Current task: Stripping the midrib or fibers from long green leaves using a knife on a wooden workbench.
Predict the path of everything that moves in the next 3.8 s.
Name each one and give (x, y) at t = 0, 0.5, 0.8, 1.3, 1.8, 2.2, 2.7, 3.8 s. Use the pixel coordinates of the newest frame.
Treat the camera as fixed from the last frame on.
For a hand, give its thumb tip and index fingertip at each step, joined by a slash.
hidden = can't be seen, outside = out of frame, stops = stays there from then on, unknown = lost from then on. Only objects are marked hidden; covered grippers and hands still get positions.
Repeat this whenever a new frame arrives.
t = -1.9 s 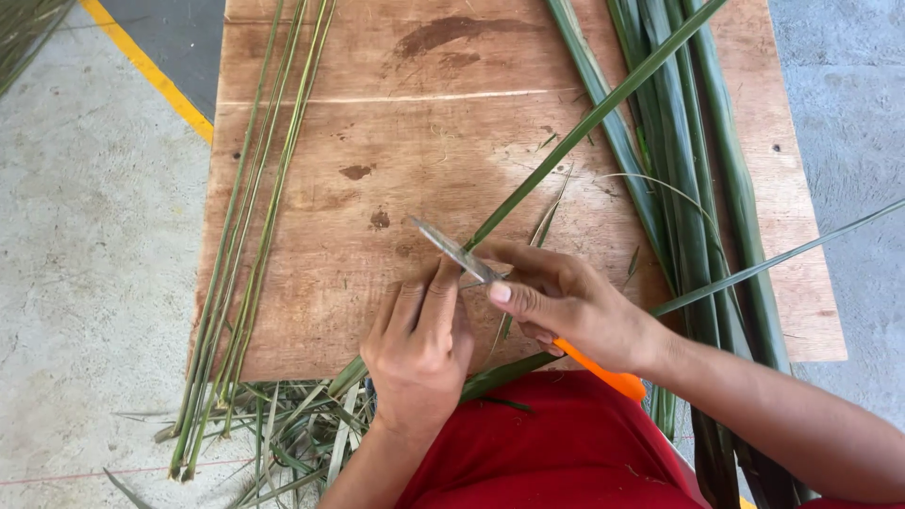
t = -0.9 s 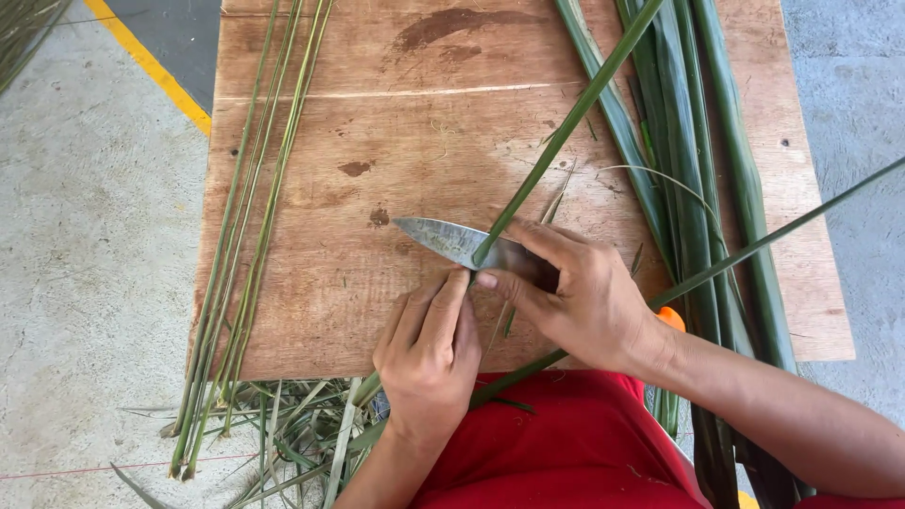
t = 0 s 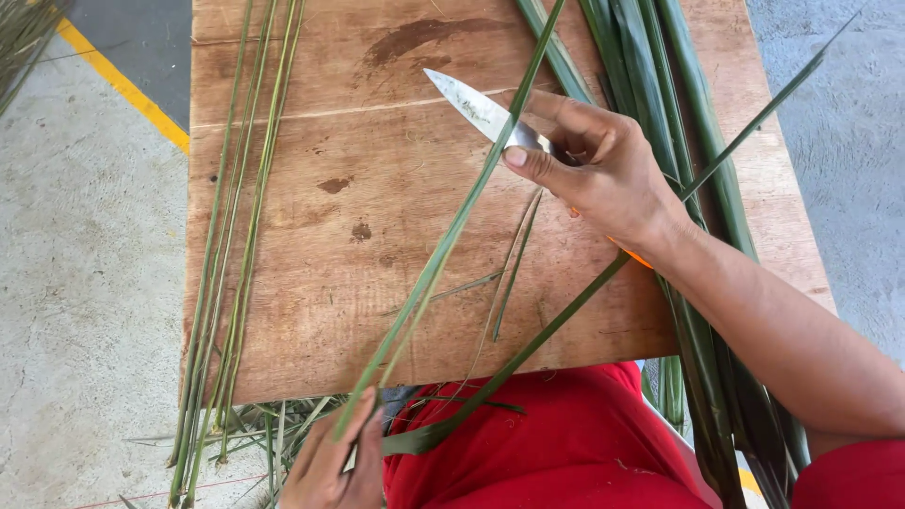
orange-handled knife: (540, 147) (515, 267) (517, 288) (533, 219) (563, 147) (568, 151) (564, 119) (536, 221)
long green leaf with midrib: (488, 170) (483, 227) (480, 242) (491, 206) (526, 128) (524, 143) (529, 128) (499, 223)
left hand: (380, 417)/(372, 388) (432, 356)/(429, 315) (434, 337)/(450, 312) (409, 379)/(421, 352) (359, 459)/(376, 440) (429, 352)/(444, 317) (443, 310)/(465, 283) (465, 301)/(488, 279)
right hand: (508, 164)/(512, 103) (483, 297)/(478, 233) (481, 319)/(486, 249) (511, 252)/(513, 171) (544, 172)/(549, 101) (550, 185)/(556, 104) (550, 153)/(553, 85) (518, 251)/(512, 186)

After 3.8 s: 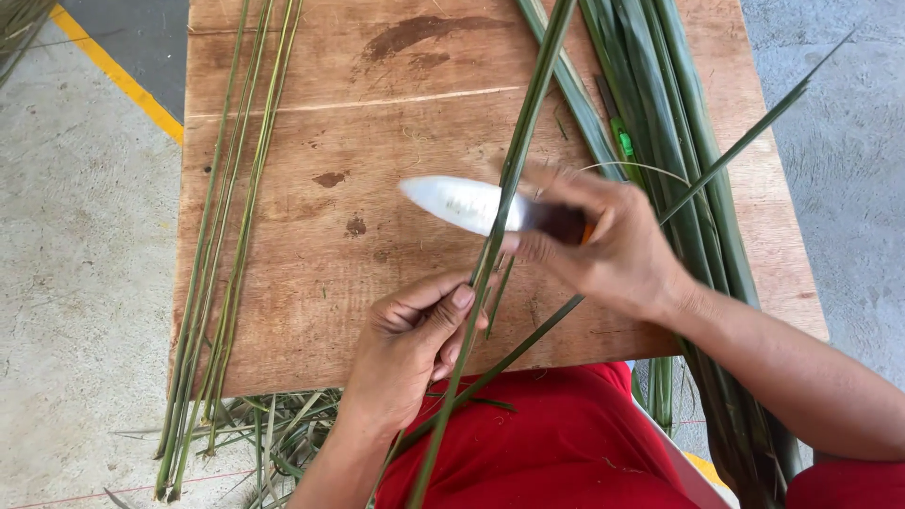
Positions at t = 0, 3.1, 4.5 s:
orange-handled knife: (537, 218) (568, 256) (775, 141)
long green leaf with midrib: (501, 219) (545, 218) (461, 215)
left hand: (465, 297)/(488, 276) (480, 304)/(489, 274) (415, 312)/(429, 319)
right hand: (519, 248)/(514, 182) (575, 294)/(538, 168) (697, 24)/(688, 52)

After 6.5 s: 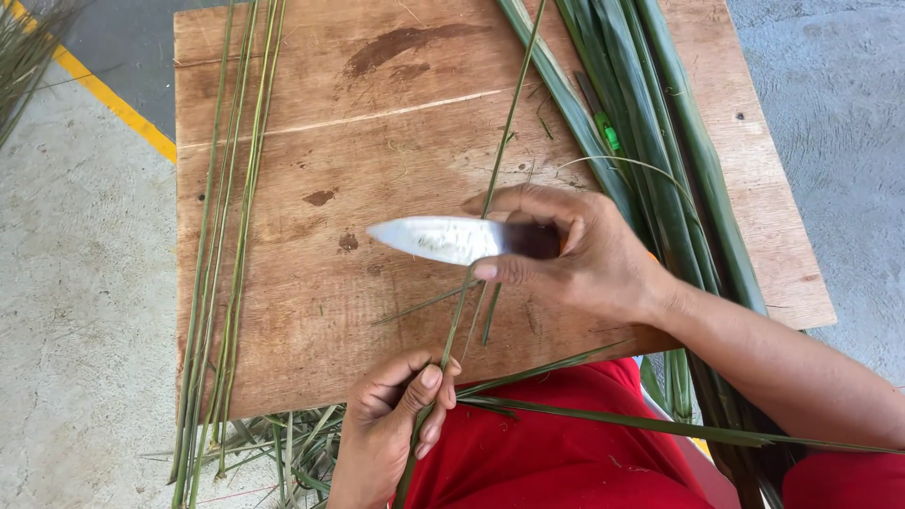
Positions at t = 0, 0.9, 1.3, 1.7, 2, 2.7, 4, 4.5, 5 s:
orange-handled knife: (512, 240) (519, 249) (522, 221) (520, 147) (504, 181) (486, 263) (525, 193) (494, 270) (506, 226)
long green leaf with midrib: (486, 209) (488, 214) (479, 201) (478, 174) (458, 191) (457, 238) (476, 217) (461, 241) (456, 238)
left hand: (431, 370)/(454, 366) (433, 387)/(448, 374) (409, 419)/(425, 407) (365, 487)/(376, 477) (350, 495)/(358, 458) (444, 301)/(459, 286) (432, 352)/(434, 323) (439, 333)/(441, 304) (436, 357)/(436, 327)
right hand: (482, 280)/(472, 223) (494, 287)/(487, 215) (496, 250)/(488, 178) (498, 166)/(488, 121) (486, 214)/(475, 155) (471, 288)/(453, 227) (498, 224)/(503, 154) (465, 303)/(468, 263) (476, 256)/(470, 196)

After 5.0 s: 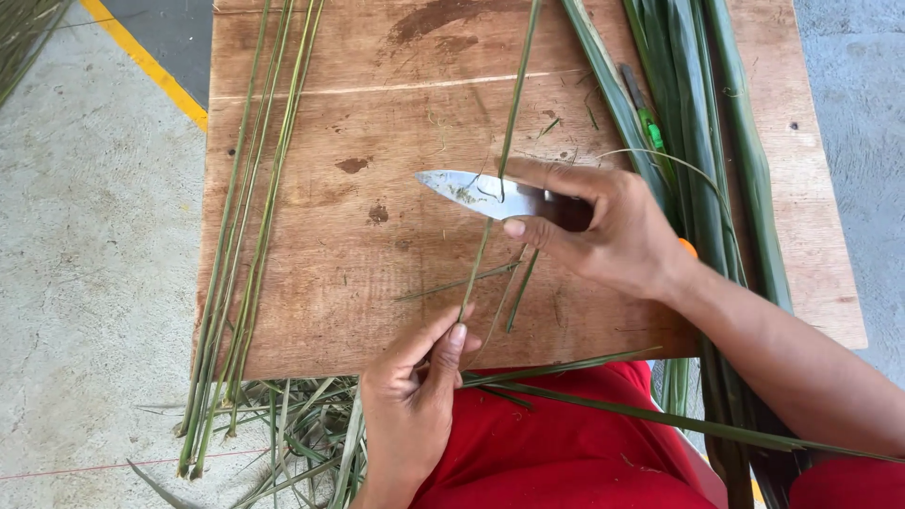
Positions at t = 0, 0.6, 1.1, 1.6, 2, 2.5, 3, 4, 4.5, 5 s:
orange-handled knife: (546, 206) (525, 246) (541, 156) (545, 137) (550, 164) (541, 210) (555, 153) outside (773, 31) (829, 74)
long green leaf with midrib: (492, 215) (494, 211) (501, 184) (493, 177) (493, 179) (492, 196) (512, 173) (508, 161) (565, 231) (496, 169)
left hand: (460, 334)/(462, 304) (461, 329)/(464, 301) (451, 363)/(457, 335) (417, 415)/(423, 391) (449, 367)/(449, 323) (464, 297)/(465, 269) (463, 323)/(468, 295) unknown
right hand: (512, 235)/(510, 173) (499, 275)/(495, 235) (516, 183)/(516, 121) (519, 153)/(507, 102) (530, 201)/(518, 139) (510, 245)/(508, 164) (527, 185)/(524, 120) (601, 13)/outside outside outside/(826, 26)

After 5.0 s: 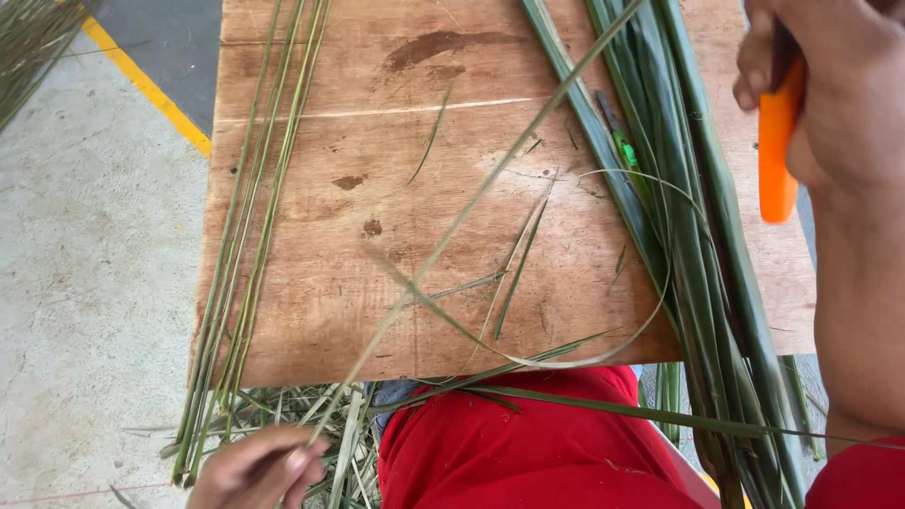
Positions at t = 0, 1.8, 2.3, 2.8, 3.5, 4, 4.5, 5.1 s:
orange-handled knife: (781, 99) hidden hidden (650, 71) (563, 142) (501, 221) (508, 207) (523, 188)
long green leaf with midrib: (488, 184) hidden hidden (456, 174) (441, 187) (461, 209) (473, 201) (479, 202)
green leaf strips: (645, 414) (600, 398) hidden hidden hidden hidden hidden hidden
left hand: (317, 443)/(332, 433) (491, 388)/(504, 338) (297, 454)/(302, 430) (255, 494)/(240, 442) (431, 244)/(448, 230) (455, 246)/(468, 240) (459, 234)/(477, 226) (461, 243)/(479, 234)

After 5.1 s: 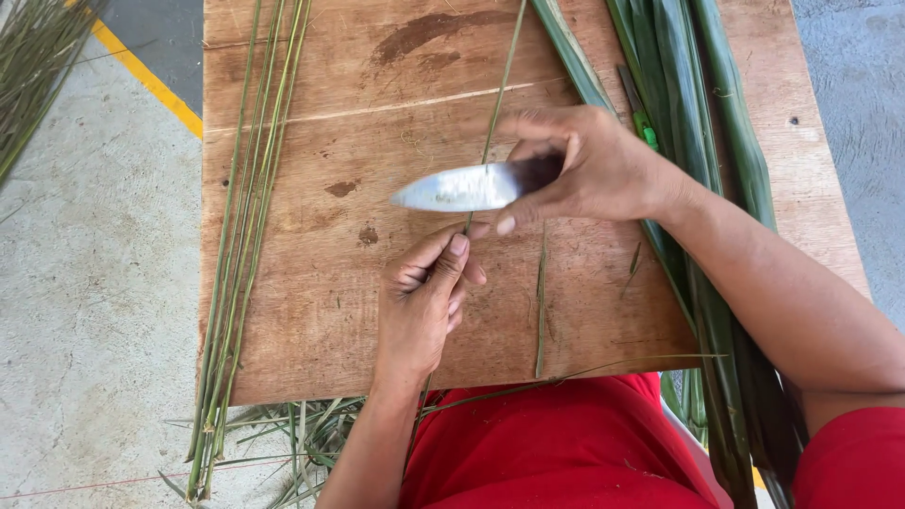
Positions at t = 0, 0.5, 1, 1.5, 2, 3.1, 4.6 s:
orange-handled knife: (523, 177) (517, 183) (543, 122) (539, 138) (549, 124) (536, 152) (528, 180)
long green leaf with midrib: (477, 195) (472, 197) (489, 179) (460, 186) (476, 181) (480, 187) (491, 192)
left hand: (459, 240)/(479, 228) (459, 244)/(478, 233) (442, 333)/(464, 321) (402, 370)/(422, 357) (407, 374)/(422, 350) (463, 257)/(464, 226) (470, 253)/(490, 240)
right hand: (504, 221)/(485, 137) (489, 234)/(483, 167) (515, 166)/(502, 80) (506, 181)/(496, 79) (527, 161)/(505, 99) (503, 199)/(496, 117) (507, 223)/(501, 178)

